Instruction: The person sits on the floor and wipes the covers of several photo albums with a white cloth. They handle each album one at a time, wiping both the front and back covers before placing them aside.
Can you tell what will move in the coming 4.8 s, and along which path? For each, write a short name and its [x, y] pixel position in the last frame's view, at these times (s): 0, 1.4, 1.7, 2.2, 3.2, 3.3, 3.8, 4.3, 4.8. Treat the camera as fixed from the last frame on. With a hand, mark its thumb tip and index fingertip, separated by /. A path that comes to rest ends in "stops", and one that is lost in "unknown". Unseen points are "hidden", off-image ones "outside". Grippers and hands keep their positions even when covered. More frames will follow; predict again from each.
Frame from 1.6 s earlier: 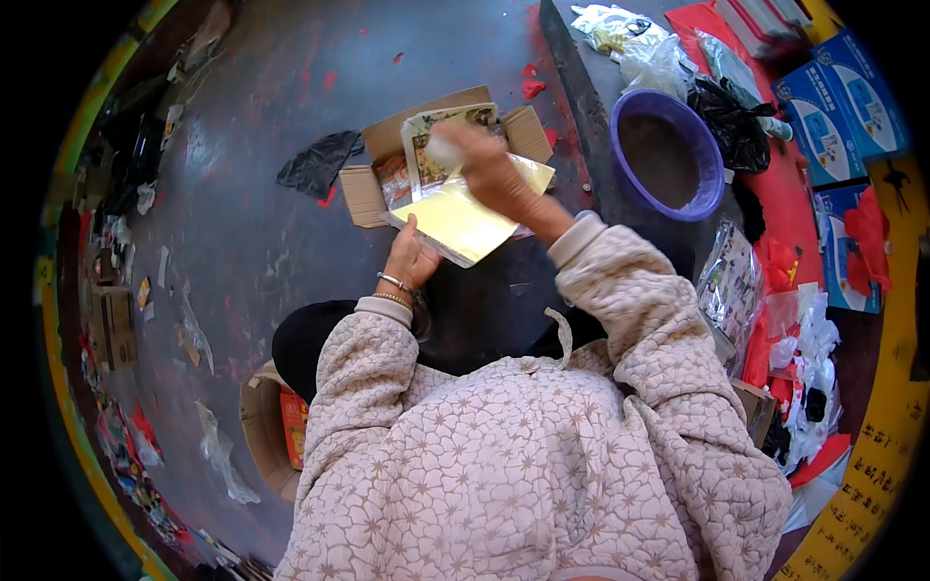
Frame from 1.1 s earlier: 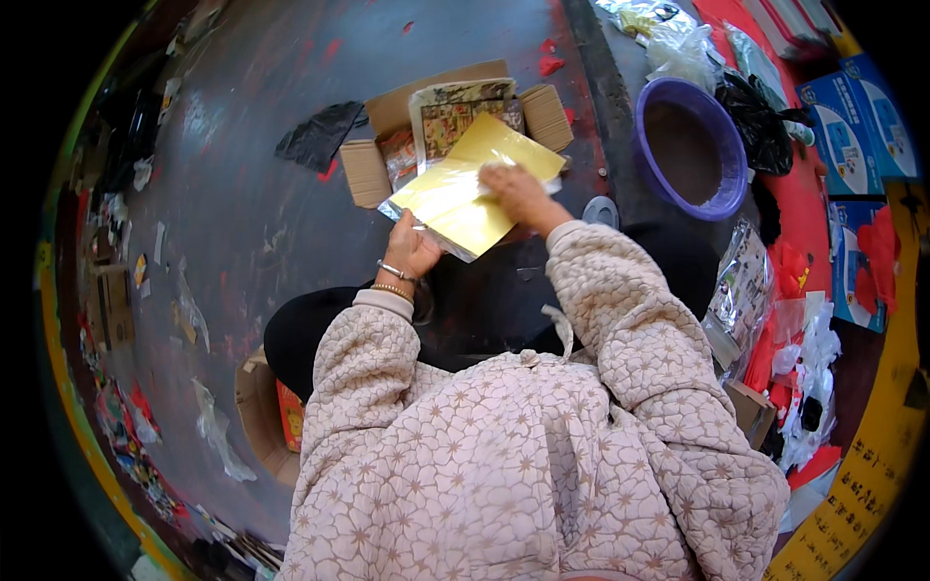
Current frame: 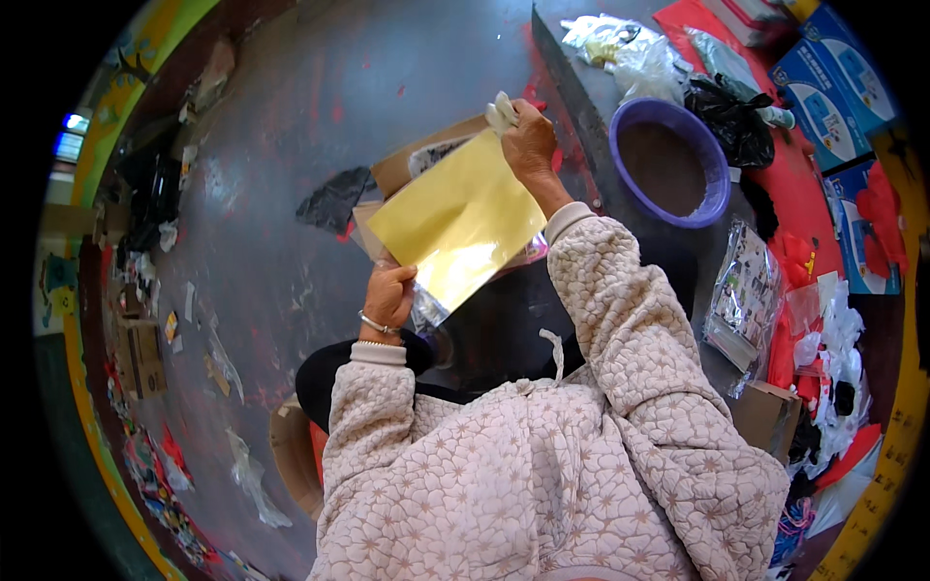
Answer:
white cloth: [501, 112] [444, 132] [490, 107] [476, 103] [457, 127] [475, 107] [512, 84] [475, 60] [456, 129]
wrapped photo sheet with yellow back: [456, 221] [448, 179] [435, 187] [467, 209] [463, 245] [462, 229] [457, 173] [443, 182] [458, 209]
left hand: [415, 267]/[410, 231] [380, 159]/[425, 136] [375, 172]/[416, 149] [432, 230]/[453, 188] [439, 207]/[458, 182] [409, 191]/[441, 170] [402, 158]/[424, 146] [423, 164]/[444, 161] [390, 175]/[405, 165]
right hand: [519, 120]/[516, 108] [465, 143]/[458, 115] [508, 95]/[499, 79] [497, 96]/[497, 90] [461, 138]/[462, 116] [480, 113]/[487, 95] [511, 90]/[521, 79] [477, 80]/[485, 48] [476, 141]/[467, 110]

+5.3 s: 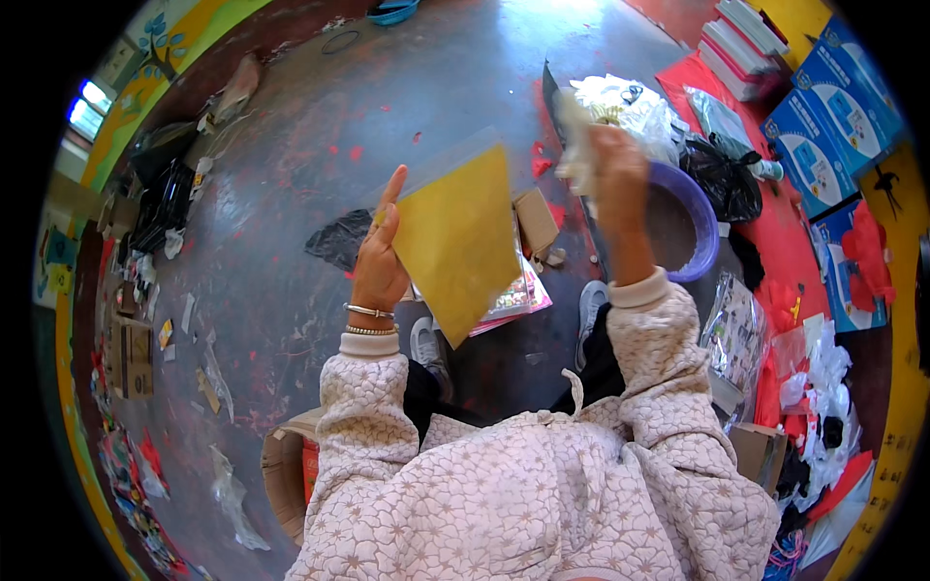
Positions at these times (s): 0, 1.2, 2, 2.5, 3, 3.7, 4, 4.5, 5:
white cloth: [575, 145] [543, 201] [567, 196] [545, 196] [543, 244] [404, 188] [524, 150] [598, 185] [503, 255]
wrapped photo sheet with yellow back: [455, 240] [470, 244] [409, 205] [500, 137] [467, 227] [494, 262] [460, 266] [412, 190] [415, 182]
left hand: [390, 206]/[410, 178] [333, 220]/[405, 201] [344, 221]/[374, 200] [354, 210]/[408, 205] [402, 214]/[399, 185] [436, 239]/[439, 214] [389, 230]/[394, 215] [323, 201]/[343, 181] [322, 209]/[343, 181]
right hand: [582, 136]/[579, 132] [531, 171]/[523, 174] [568, 185]/[567, 146] [549, 154]/[536, 148] [525, 195]/[523, 208] [448, 205]/[445, 188] [525, 161]/[528, 156] [611, 151]/[588, 159] [495, 214]/[481, 240]

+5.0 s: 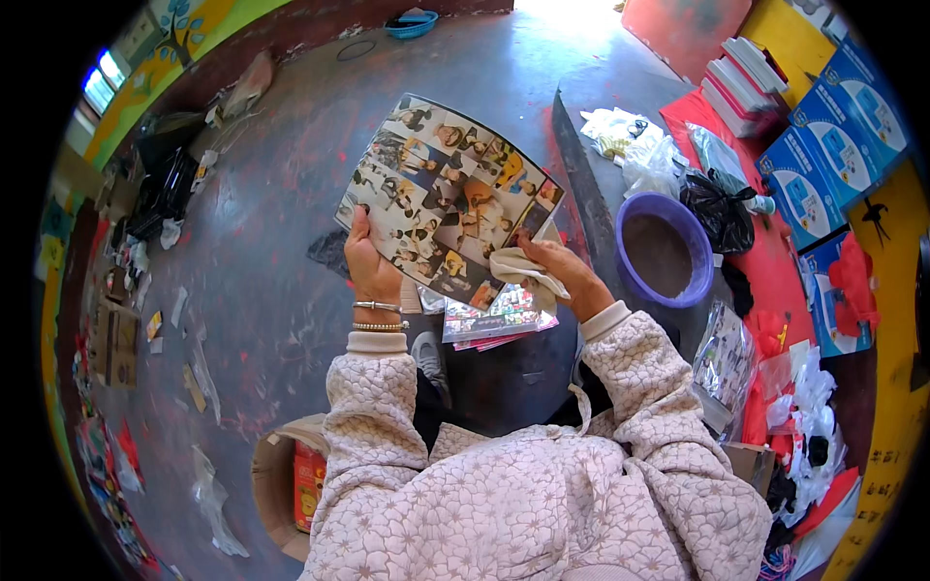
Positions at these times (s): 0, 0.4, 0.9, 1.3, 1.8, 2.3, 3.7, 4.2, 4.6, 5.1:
white cloth: [526, 273] [547, 256] [629, 237] [602, 185] [551, 221] [537, 277] [509, 303] stops
wrapped photo sheet with yellow back: [450, 196] [467, 173] [486, 232] [502, 215] [469, 280] [454, 297] [619, 235] [782, 364] [719, 357] [715, 367]
left hand: [356, 211]/[380, 186] [349, 208]/[369, 186] [355, 248]/[399, 224] [431, 253]/[434, 227] [431, 302]/[438, 306] [424, 312]/[428, 309] [490, 226]/[494, 190] [452, 246]/[475, 231] [422, 280]/[442, 262] [425, 276]/[441, 262]
right hand: [524, 234]/[505, 257] [556, 214]/[546, 227] [599, 197]/[592, 205] [581, 155]/[581, 156] [545, 214]/[542, 209] [533, 283]/[537, 277] [689, 279]/[686, 274] [768, 404]/[766, 406] [729, 387]/[719, 387] [713, 419]/[711, 416]

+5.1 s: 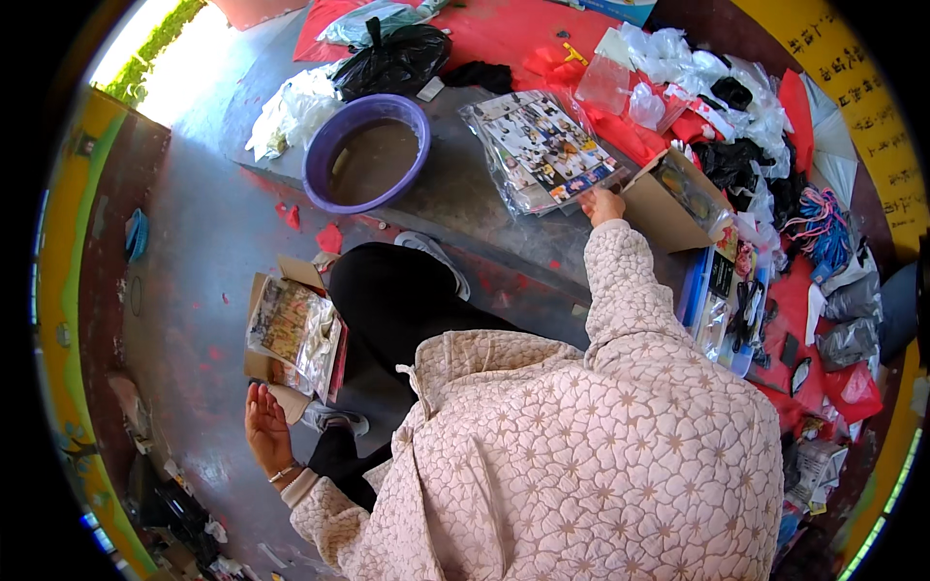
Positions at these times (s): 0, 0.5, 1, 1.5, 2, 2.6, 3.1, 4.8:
white cloth: [314, 343] [314, 343] [324, 343] [239, 267] [253, 282] [262, 293] [271, 310] [243, 348]
wrapped photo sheet with yellow back: [542, 145] [513, 150] stops
wrapped colorful photo sheet with dark strip: [298, 331] [298, 331] [298, 331] [320, 340] [311, 352] [213, 395] [233, 348] [201, 347]
left hand: [250, 409]/[251, 388] [249, 417]/[245, 404] [292, 392]/[292, 389] [340, 382]/[345, 397] [320, 402]/[329, 408] [199, 451]/[195, 444] [206, 426]/[205, 408] [224, 432]/[215, 414]
right hand: [590, 184]/[587, 183] [512, 85]/[507, 98] [337, 338]/[326, 333] [238, 240]/[234, 247] [242, 257]/[241, 261] [233, 272]/[238, 294] [228, 290]/[236, 304] [245, 333]/[229, 335]

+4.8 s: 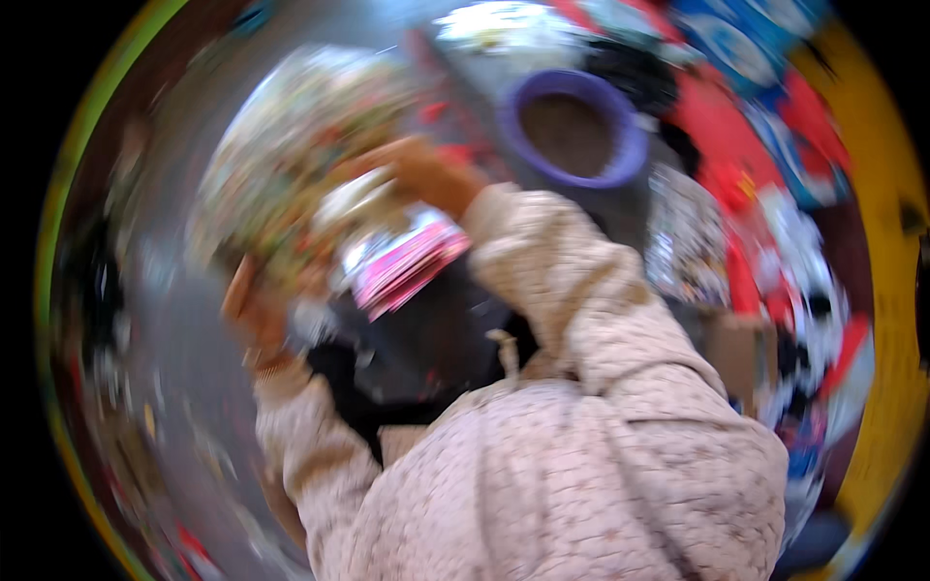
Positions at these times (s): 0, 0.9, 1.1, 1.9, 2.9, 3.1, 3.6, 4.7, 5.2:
white cloth: [359, 203] [393, 199] [400, 165] [308, 267] [334, 141] [371, 100] [362, 254] hidden [282, 166]
wrapped colorful photo sheet with dark strip: [298, 160] [288, 211] [300, 232] [311, 205] [391, 245] [369, 262] [354, 230] [374, 294] [348, 247]
left hand: [241, 274]/[245, 244] [257, 279]/[248, 248] [288, 269]/[279, 230] [245, 260]/[288, 234] [357, 293]/[344, 231] [289, 260]/[314, 227] [254, 258]/[284, 229] [330, 278]/[318, 221] [273, 247]/[295, 218]
right hand: [370, 189]/[347, 176] [366, 131]/[353, 183] [404, 103]/[368, 145] [324, 302]/[292, 289] [341, 142]/[335, 126] [370, 101]/[366, 94] [295, 285]/[279, 275] [285, 251]/[275, 245] [315, 178]/[301, 167]

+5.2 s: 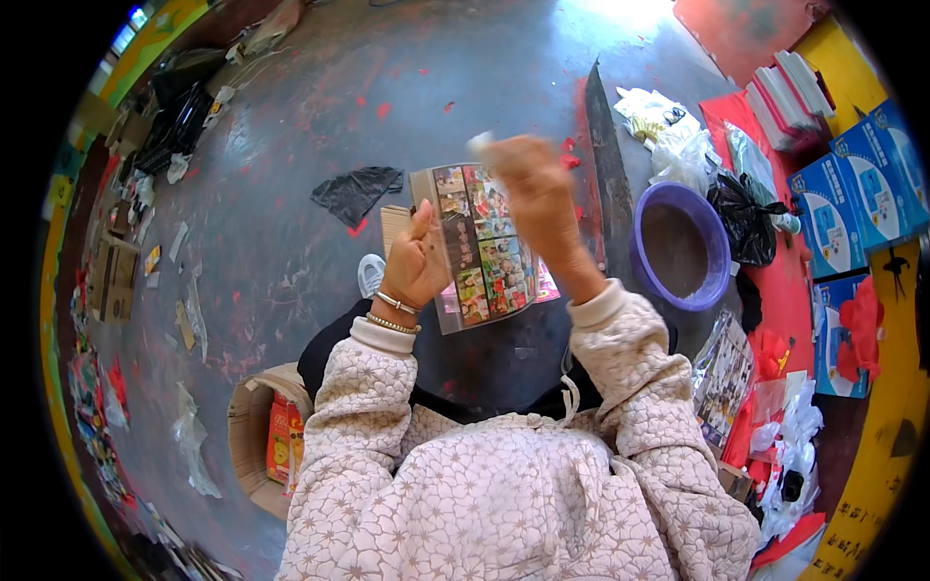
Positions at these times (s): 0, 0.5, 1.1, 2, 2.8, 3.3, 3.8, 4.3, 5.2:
white cloth: [482, 144] [511, 304] [532, 240] [504, 338] [485, 257] [453, 256] [547, 166] [547, 193] [516, 201]
wrapped colorful photo sheet with dark strip: [480, 244] [424, 175] [475, 170] [487, 226] [479, 285] [486, 291] [445, 232] [488, 217] [482, 195]
left hand: [419, 203]/[456, 192] [318, 193]/[352, 171] [303, 204]/[369, 159] [423, 232]/[441, 227] [448, 307]/[447, 295] [444, 310]/[439, 292] [392, 270]/[390, 267] [444, 212]/[457, 207] [480, 206]/[480, 185]
right hand: [505, 175]/[499, 158] [492, 274]/[480, 277] [545, 187]/[531, 199] [515, 275]/[481, 297] [495, 266]/[494, 261] [459, 266]/[459, 258] [575, 156]/[562, 151] [571, 162]/[543, 153] [544, 163]/[537, 163]

